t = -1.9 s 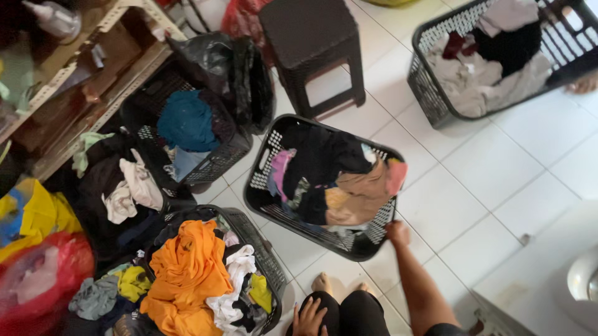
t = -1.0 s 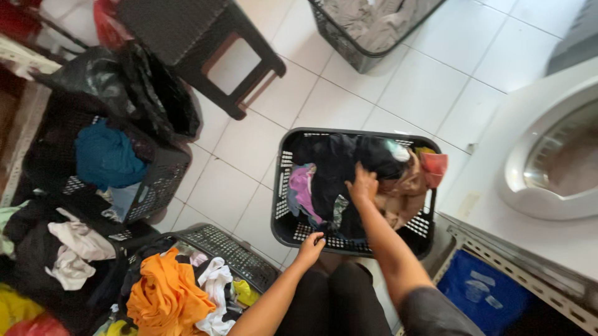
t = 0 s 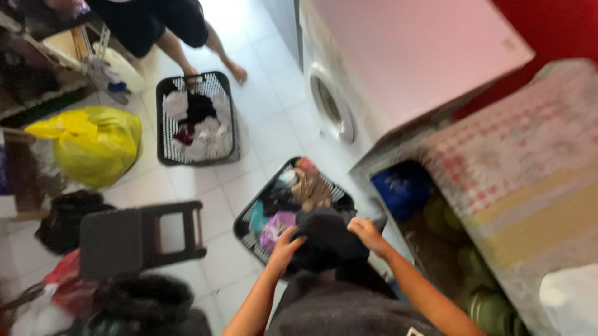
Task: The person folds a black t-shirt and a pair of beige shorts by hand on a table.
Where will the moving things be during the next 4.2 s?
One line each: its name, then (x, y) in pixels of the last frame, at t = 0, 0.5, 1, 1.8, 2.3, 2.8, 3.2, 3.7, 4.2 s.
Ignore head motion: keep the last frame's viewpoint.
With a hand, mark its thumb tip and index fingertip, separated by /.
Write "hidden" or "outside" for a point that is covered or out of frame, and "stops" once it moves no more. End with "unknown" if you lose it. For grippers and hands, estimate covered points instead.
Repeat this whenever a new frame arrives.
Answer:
black t-shirt: (329, 238) (296, 236) (299, 242) (509, 160) outside (550, 148) (519, 149) (539, 146) (521, 153)
left hand: (302, 239)/(302, 233) (269, 235)/(268, 230) (307, 247)/(310, 242) (466, 116)/(473, 105) outside (476, 140)/(483, 134) (455, 170)/(461, 159) (474, 174)/(471, 171) (448, 191)/(448, 185)
right hand: (345, 226)/(348, 228) (314, 215)/(313, 214) (317, 242)/(305, 226) outside/(586, 164) outside (553, 194)/(546, 192) (543, 176)/(568, 174) (507, 163)/(502, 157) (461, 173)/(456, 167)

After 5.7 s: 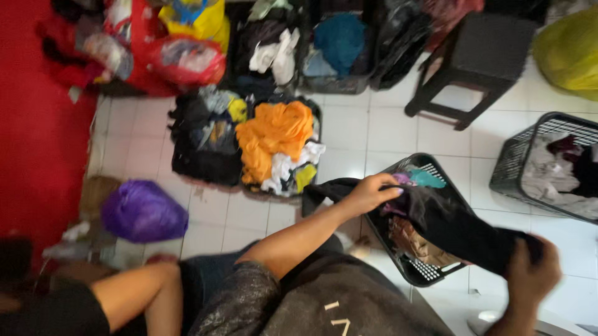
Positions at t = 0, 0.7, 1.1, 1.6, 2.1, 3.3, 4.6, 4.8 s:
black t-shirt: (439, 222) (425, 218) (455, 222) (428, 159) (310, 83) outside (259, 76) (253, 95)
left hand: (398, 195)/(397, 191) (390, 196)/(389, 192) (395, 203)/(393, 184) (334, 140)/(334, 135) (319, 69)/(321, 73) (309, 54)/(311, 52) (255, 134)/(245, 130) (219, 162)/(209, 153)
right hand: (504, 239)/(521, 237) (483, 239)/(486, 222) (511, 234)/(508, 223) (510, 133)/(506, 123) (368, 89)/(373, 72) outside (263, 27)/(257, 27) (280, 31)/(277, 28)

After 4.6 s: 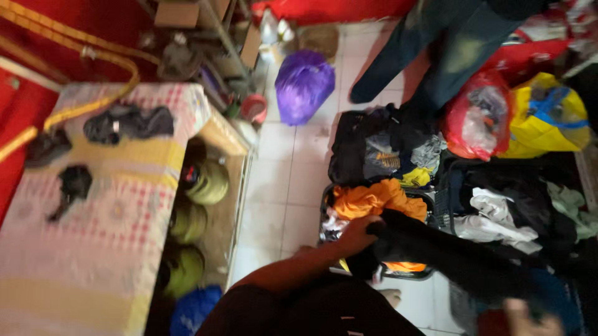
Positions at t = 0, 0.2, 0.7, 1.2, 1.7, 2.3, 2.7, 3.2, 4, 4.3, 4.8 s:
black t-shirt: (448, 257) (420, 254) (382, 326) outside outside outside outside outside outside outside outside
left hand: (376, 237)/(381, 225) (340, 201)/(349, 191) (331, 210)/(338, 208) (283, 299)/(282, 299) outside outside outside outside outside outside outside
right hand: (519, 282)/(520, 269) (515, 310)/(520, 304) outside outside outside outside outside outside outside outside outside

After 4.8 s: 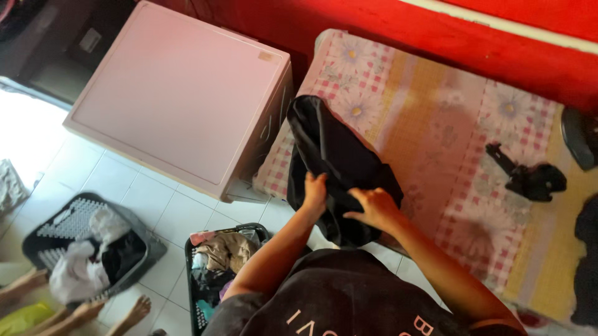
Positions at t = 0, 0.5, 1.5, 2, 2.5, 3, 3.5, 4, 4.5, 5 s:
black t-shirt: (341, 173) (403, 107) (383, 123) (457, 99) (439, 113) (393, 132) (406, 144) (387, 142) (398, 141) (396, 142)
black strap mount with clamp: (530, 177) (530, 177) (530, 177) (530, 177) (530, 177) (530, 177) (530, 177) (530, 177) (543, 174) (556, 177)
left hand: (325, 171)/(324, 165) (367, 99)/(359, 76) (164, 106)/(160, 84) outside (243, 137)/(244, 124) (291, 166)/(280, 156) (310, 178)/(301, 170) (268, 168)/(260, 163) (379, 188)/(386, 174) (311, 125)/(301, 112)
right hand: (349, 210)/(353, 195) (458, 76)/(462, 70) (539, 89)/(540, 79) (579, 91)/(580, 82) (539, 208)/(539, 200) (439, 194)/(460, 186) (479, 237)/(492, 235) (461, 228)/(466, 228) (516, 159)/(521, 153) (462, 165)/(470, 166)

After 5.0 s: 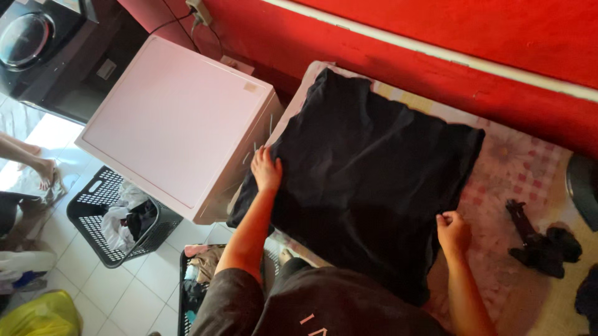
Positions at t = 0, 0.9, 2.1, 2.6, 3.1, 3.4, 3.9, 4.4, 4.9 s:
black t-shirt: (364, 182) (364, 208) (380, 198) (362, 81) (362, 189) (362, 180) (330, 205) (443, 162) (364, 188)
left hand: (280, 160)/(270, 147) (265, 194)/(261, 192) (301, 75)/(299, 82) (64, 7)/outside (251, 211)/(247, 205) (258, 204)/(254, 203) (156, 179)/(164, 170) (160, 45)/(190, 46) (240, 199)/(233, 204)
right hand: (436, 211)/(446, 212) (468, 217)/(473, 215) (519, 142)/(514, 140) outside (473, 278)/(480, 264) (484, 269)/(482, 246) (554, 251)/(562, 234) (549, 246)/(555, 233) (477, 286)/(484, 280)

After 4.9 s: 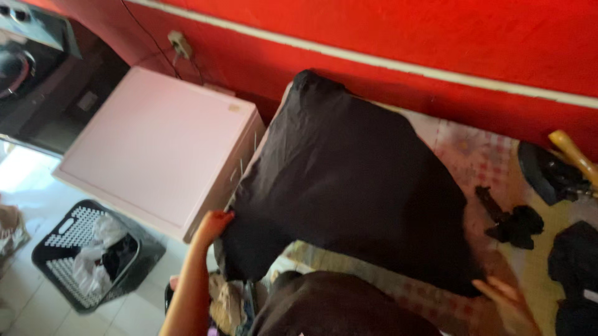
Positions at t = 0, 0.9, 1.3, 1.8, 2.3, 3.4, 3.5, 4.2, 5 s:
black t-shirt: (350, 187) (344, 176) (337, 169) (348, 179) (339, 174) (357, 178) (353, 179) (360, 182) (351, 172)
left hand: (233, 210)/(225, 217) (255, 185)/(240, 177) (254, 181)/(241, 172) (262, 170)/(259, 159) (275, 167)/(274, 154) (303, 171)/(302, 157) (301, 162)/(301, 149) (292, 91)/(286, 90) (316, 139)/(304, 122)
right hand: (464, 266)/(469, 261) (351, 187)/(361, 169) (366, 157)/(381, 145) (340, 164)/(348, 151) (391, 162)/(397, 161) (472, 120)/(476, 125) (461, 128)/(472, 124) (488, 135)/(486, 134) (388, 152)/(400, 138)

